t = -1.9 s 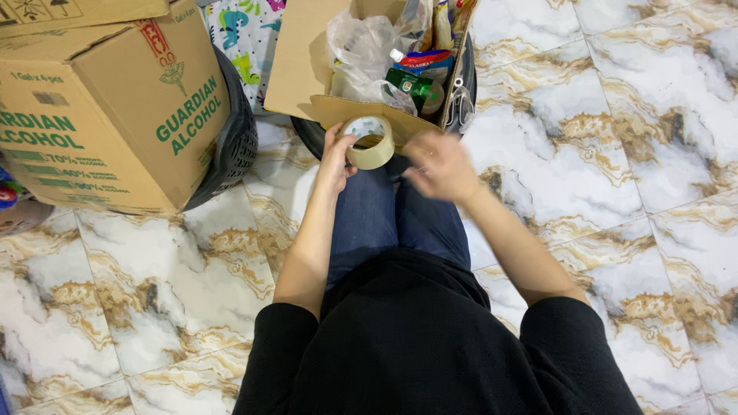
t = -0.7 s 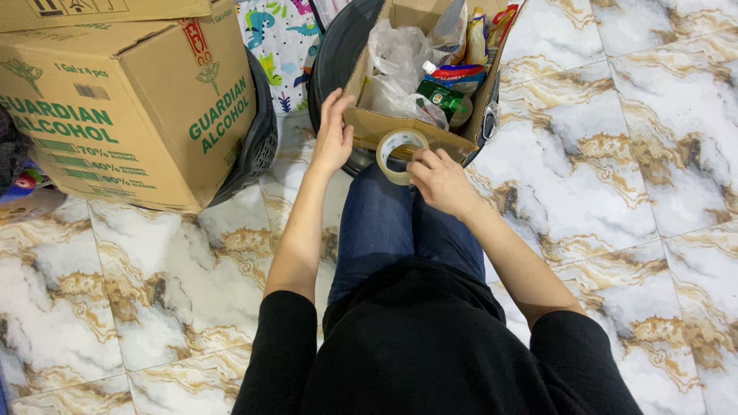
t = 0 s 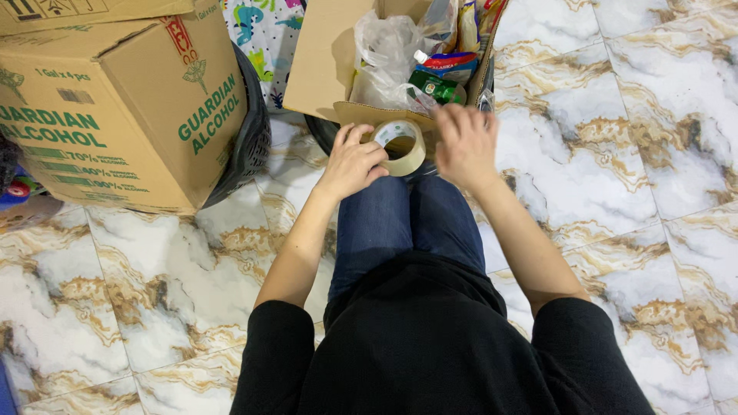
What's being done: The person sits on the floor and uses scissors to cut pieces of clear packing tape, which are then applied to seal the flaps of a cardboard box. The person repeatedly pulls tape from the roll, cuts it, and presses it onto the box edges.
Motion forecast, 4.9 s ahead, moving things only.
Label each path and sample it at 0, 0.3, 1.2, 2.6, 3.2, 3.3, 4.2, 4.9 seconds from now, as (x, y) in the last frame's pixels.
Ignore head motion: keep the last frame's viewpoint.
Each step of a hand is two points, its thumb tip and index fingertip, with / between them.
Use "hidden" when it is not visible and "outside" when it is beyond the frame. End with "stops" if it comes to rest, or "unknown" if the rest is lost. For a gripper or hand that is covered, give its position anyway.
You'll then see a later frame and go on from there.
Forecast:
roll of clear packing tape: (399, 148) (382, 142) (335, 139) (277, 108) (284, 116) (299, 131) (284, 133) (287, 106)
open cardboard box filled with wrappers: (398, 67) (398, 70) (402, 72) (389, 71) (392, 71) (393, 70) (399, 68) (415, 61)
left hand: (385, 174)/(381, 161) (376, 170)/(369, 158) (325, 162)/(325, 151) (316, 122)/(298, 119) (323, 133)/(303, 122) (323, 147)/(306, 125) (317, 137)/(300, 132) (320, 124)/(305, 114)
right hand: (441, 145)/(436, 122) (448, 137)/(455, 132) (448, 136)/(454, 131) (365, 123)/(361, 109) (342, 117)/(348, 110) (342, 119)/(348, 113) (292, 107)/(286, 101) (363, 96)/(356, 93)

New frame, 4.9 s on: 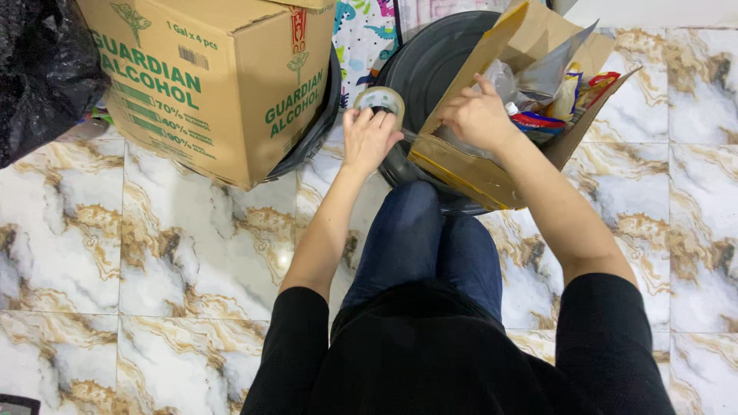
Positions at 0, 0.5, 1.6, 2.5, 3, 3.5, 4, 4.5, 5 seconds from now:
roll of clear packing tape: (378, 110) (390, 102) (420, 99) (431, 88) (461, 47) (465, 42) (487, 23) (489, 15) (479, 22)
open cardboard box filled with wrappers: (519, 113) (524, 121) (510, 64) (513, 75) (515, 58) stops
left hand: (402, 136)/(392, 123) (406, 129)/(400, 114) (417, 124)/(416, 106) (426, 132)/(410, 145) (423, 128)/(407, 143) (422, 127)/(406, 140) (421, 131)/(405, 141) (421, 131)/(416, 114) (436, 114)/(444, 84)
right hand: (451, 123)/(444, 119) (442, 120)/(436, 118) (436, 99)/(432, 88) (443, 77)/(440, 66) (467, 31)/(454, 19) (477, 33)/(465, 17) (492, 12)/outside outside (489, 7)/outside

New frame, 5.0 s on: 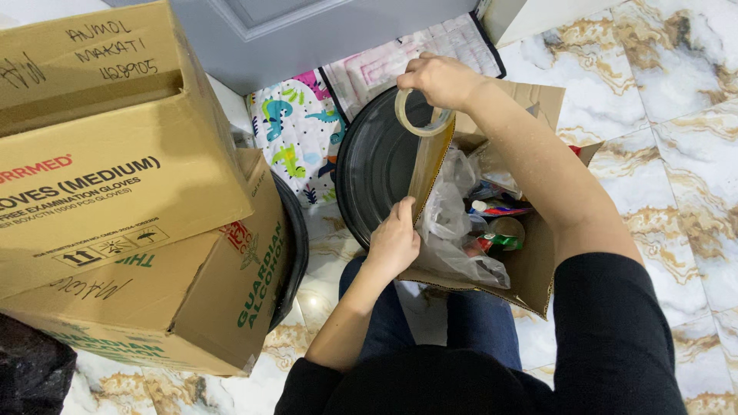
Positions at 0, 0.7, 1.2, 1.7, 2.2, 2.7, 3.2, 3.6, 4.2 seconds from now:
roll of clear packing tape: (423, 110) (448, 85) (444, 93) (435, 93) (446, 88) (473, 77) (466, 62) (449, 68) (445, 58)
open cardboard box filled with wrappers: (490, 207) (490, 203) (494, 211) (499, 208) (501, 199) (496, 198) (493, 195) (493, 195) (509, 203)
left hand: (414, 232)/(410, 198) (425, 225)/(420, 190) (427, 207)/(424, 181) (452, 156)/(437, 134) (439, 141)/(430, 125) (432, 124)/(425, 127) (455, 108)/(464, 75) (457, 103)/(451, 86) (454, 79)/(435, 82)
right hand: (429, 91)/(405, 86) (447, 65)/(431, 54) (451, 78)/(426, 65) (433, 71)/(423, 61) (443, 67)/(435, 57) (471, 53)/(455, 47) (460, 40)/(459, 28) (499, 62)/(510, 42) (568, 104)/(535, 117)

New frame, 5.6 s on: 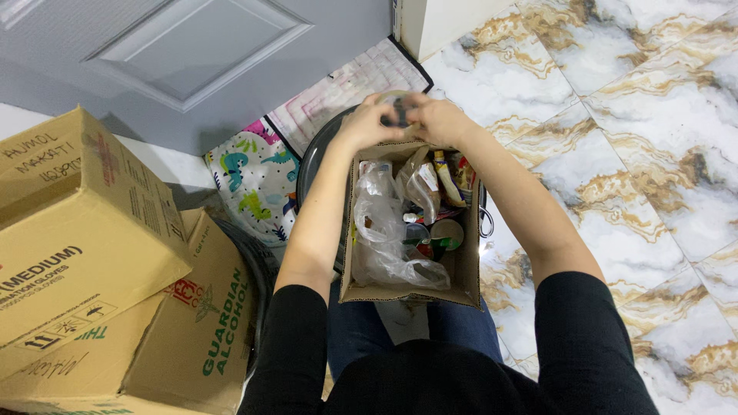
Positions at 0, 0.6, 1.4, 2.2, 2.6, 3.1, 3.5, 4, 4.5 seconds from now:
roll of clear packing tape: (398, 112) (401, 109) (448, 105) (472, 102) (471, 105) (463, 118) (460, 115) (473, 118) (477, 121)
left hand: (401, 133)/(394, 117) (365, 142)/(364, 134) (365, 134)/(367, 127) (363, 138)/(371, 130) (398, 136)/(404, 125) (404, 139)/(423, 132) (424, 140)/(432, 134) (440, 139)/(431, 135) (450, 141)/(445, 135)
right hand: (414, 136)/(413, 125) (420, 128)/(418, 123) (475, 119)/(465, 108) (502, 112)/(493, 109) (485, 132)/(486, 122) (469, 152)/(480, 129) (471, 142)/(473, 128) (472, 147)/(486, 135) (461, 151)/(489, 136)

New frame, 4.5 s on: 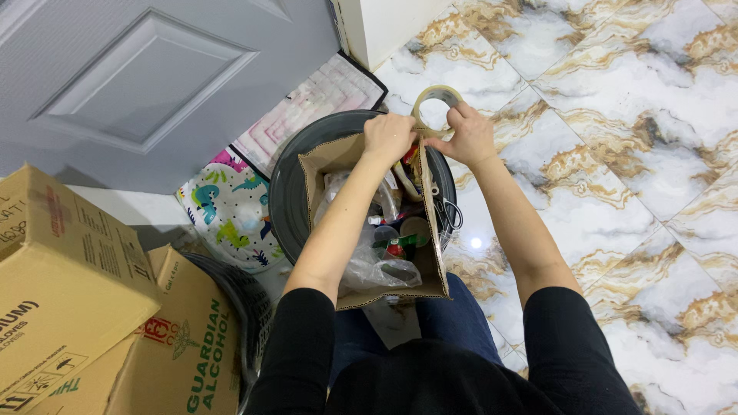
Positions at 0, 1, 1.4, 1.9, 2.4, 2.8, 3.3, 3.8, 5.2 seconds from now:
roll of clear packing tape: (438, 112) (455, 112) (456, 118) (465, 133) (470, 196) (474, 201) (479, 197) (461, 168) (460, 225)
open cardboard box filled with wrappers: (376, 217) (371, 216) (369, 216) (368, 212) (367, 207) (373, 210) (371, 209) (379, 195) (384, 188)
left hand: (415, 135)/(409, 130) (412, 134)/(412, 128) (432, 141)/(414, 137) (422, 129)/(418, 130) (427, 128)/(423, 130) (410, 140)/(431, 135) (422, 151)/(418, 157) (400, 205)/(421, 175) (343, 249)/(315, 229)
right hand: (428, 143)/(452, 125) (458, 141)/(465, 132) (461, 146)/(464, 135) (466, 161)/(472, 151) (465, 219)/(477, 207) (467, 219)/(475, 206) (474, 204)/(478, 173) (461, 167)/(462, 149) (394, 304)/(401, 271)

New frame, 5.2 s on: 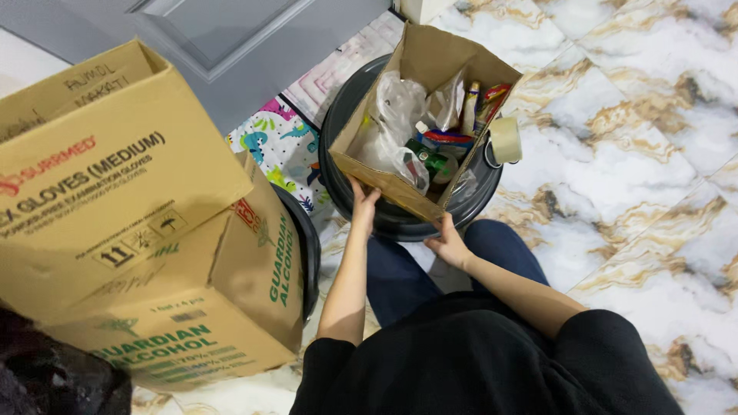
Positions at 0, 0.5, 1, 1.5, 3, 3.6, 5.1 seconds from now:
open cardboard box filled with wrappers: (422, 127) (407, 117) stops
black-handled scissors: (488, 150) (488, 150) (488, 150) hidden (453, 198) (462, 196) (466, 178)
crumpled strip of clear tape: (464, 187) (464, 187) (464, 187) (464, 187) (481, 169) (538, 182) hidden
left hand: (378, 190)/(351, 174) (365, 183)/(337, 165) (356, 211)/(350, 209) (460, 200)/(439, 178) (490, 166)/(499, 167) (531, 176)/(540, 181) (460, 194)/(455, 173)
right hand: (426, 242)/(434, 212) (406, 249)/(418, 213) (462, 203)/(463, 189) (474, 148)/(483, 130) (426, 219)/(446, 180) (444, 214)/(454, 197) (461, 194)/(469, 183)

